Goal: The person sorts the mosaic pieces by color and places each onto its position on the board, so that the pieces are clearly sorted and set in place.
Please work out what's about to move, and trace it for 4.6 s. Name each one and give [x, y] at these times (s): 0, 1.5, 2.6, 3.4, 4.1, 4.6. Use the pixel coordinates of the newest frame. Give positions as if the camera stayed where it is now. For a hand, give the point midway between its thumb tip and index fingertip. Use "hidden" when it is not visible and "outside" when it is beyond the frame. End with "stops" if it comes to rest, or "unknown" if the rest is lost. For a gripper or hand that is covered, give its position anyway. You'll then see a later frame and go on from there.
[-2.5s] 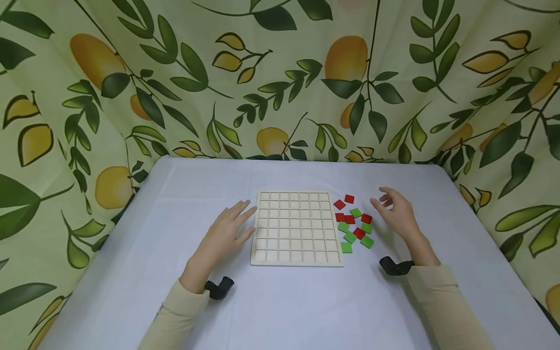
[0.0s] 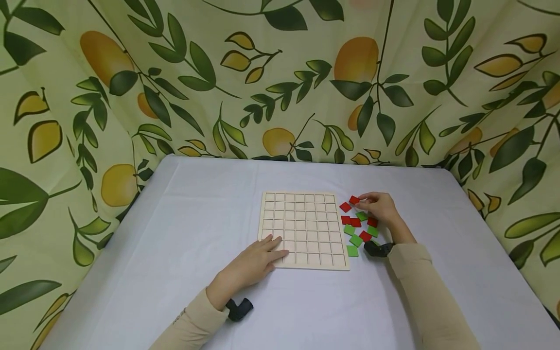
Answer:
red square mosaic tile: [354, 200] [325, 205] [306, 208] [292, 212] [280, 212] [275, 212]
right hand: [362, 202] [332, 208] [313, 212] [299, 214] [285, 214] [280, 214]

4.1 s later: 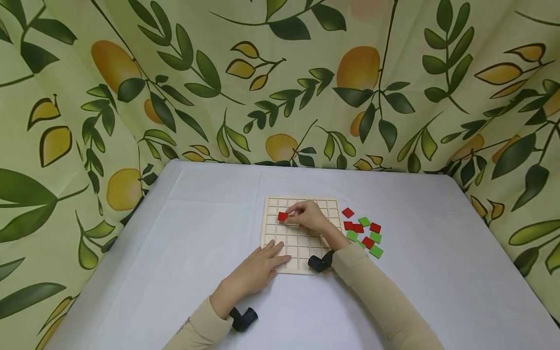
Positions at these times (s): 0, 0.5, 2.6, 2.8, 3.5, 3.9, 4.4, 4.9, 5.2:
red square mosaic tile: [283, 217] [278, 217] [271, 219] stops
right hand: [288, 219] [282, 219] [277, 220] [279, 221] [293, 223] [305, 221] [319, 218] [331, 214] [338, 213]

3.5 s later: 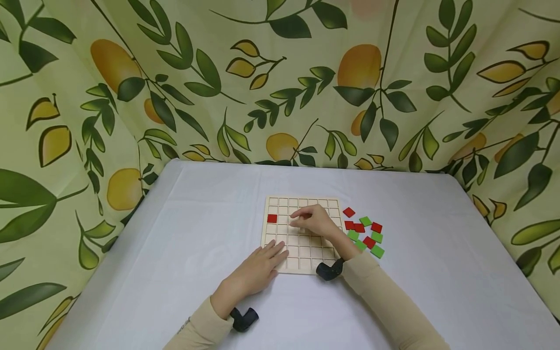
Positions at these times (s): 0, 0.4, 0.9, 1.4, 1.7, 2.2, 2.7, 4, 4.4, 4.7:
right hand: [293, 223] [306, 220] [320, 218] [332, 214] [339, 213] [347, 209] [352, 209] [354, 214] stops

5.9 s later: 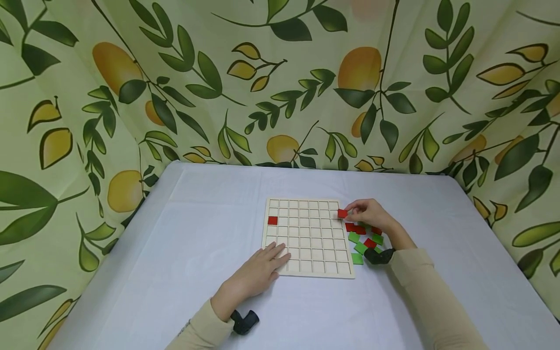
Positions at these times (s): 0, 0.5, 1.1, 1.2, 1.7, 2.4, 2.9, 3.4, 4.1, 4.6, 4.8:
red square mosaic tile: [342, 214] [335, 216] [329, 218] [327, 219] [321, 220] [311, 220] [305, 220] [299, 220] [293, 220] [287, 220] [285, 219]
right hand: [350, 216] [343, 219] [336, 221] [334, 221] [327, 223] [318, 223] [311, 223] [306, 224] [297, 223] [292, 222] [290, 222]

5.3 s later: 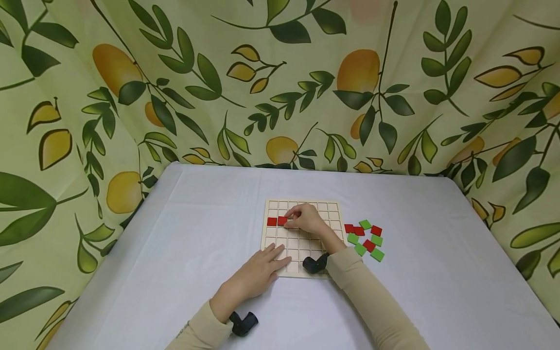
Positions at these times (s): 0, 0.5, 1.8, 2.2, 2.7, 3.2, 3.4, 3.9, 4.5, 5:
right hand: [287, 223] [287, 223] [296, 226] [304, 226] [317, 230] [337, 235] [345, 237] [366, 236] [383, 232] [386, 233]

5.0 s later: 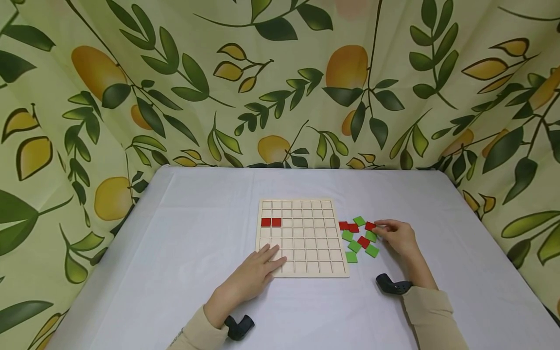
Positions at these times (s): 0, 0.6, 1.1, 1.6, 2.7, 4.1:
red square mosaic tile: [370, 227] [374, 225] [375, 225] [374, 224] [359, 220] [346, 219]
right hand: [380, 228] [384, 228] [384, 230] [383, 228] [368, 223] [354, 222]

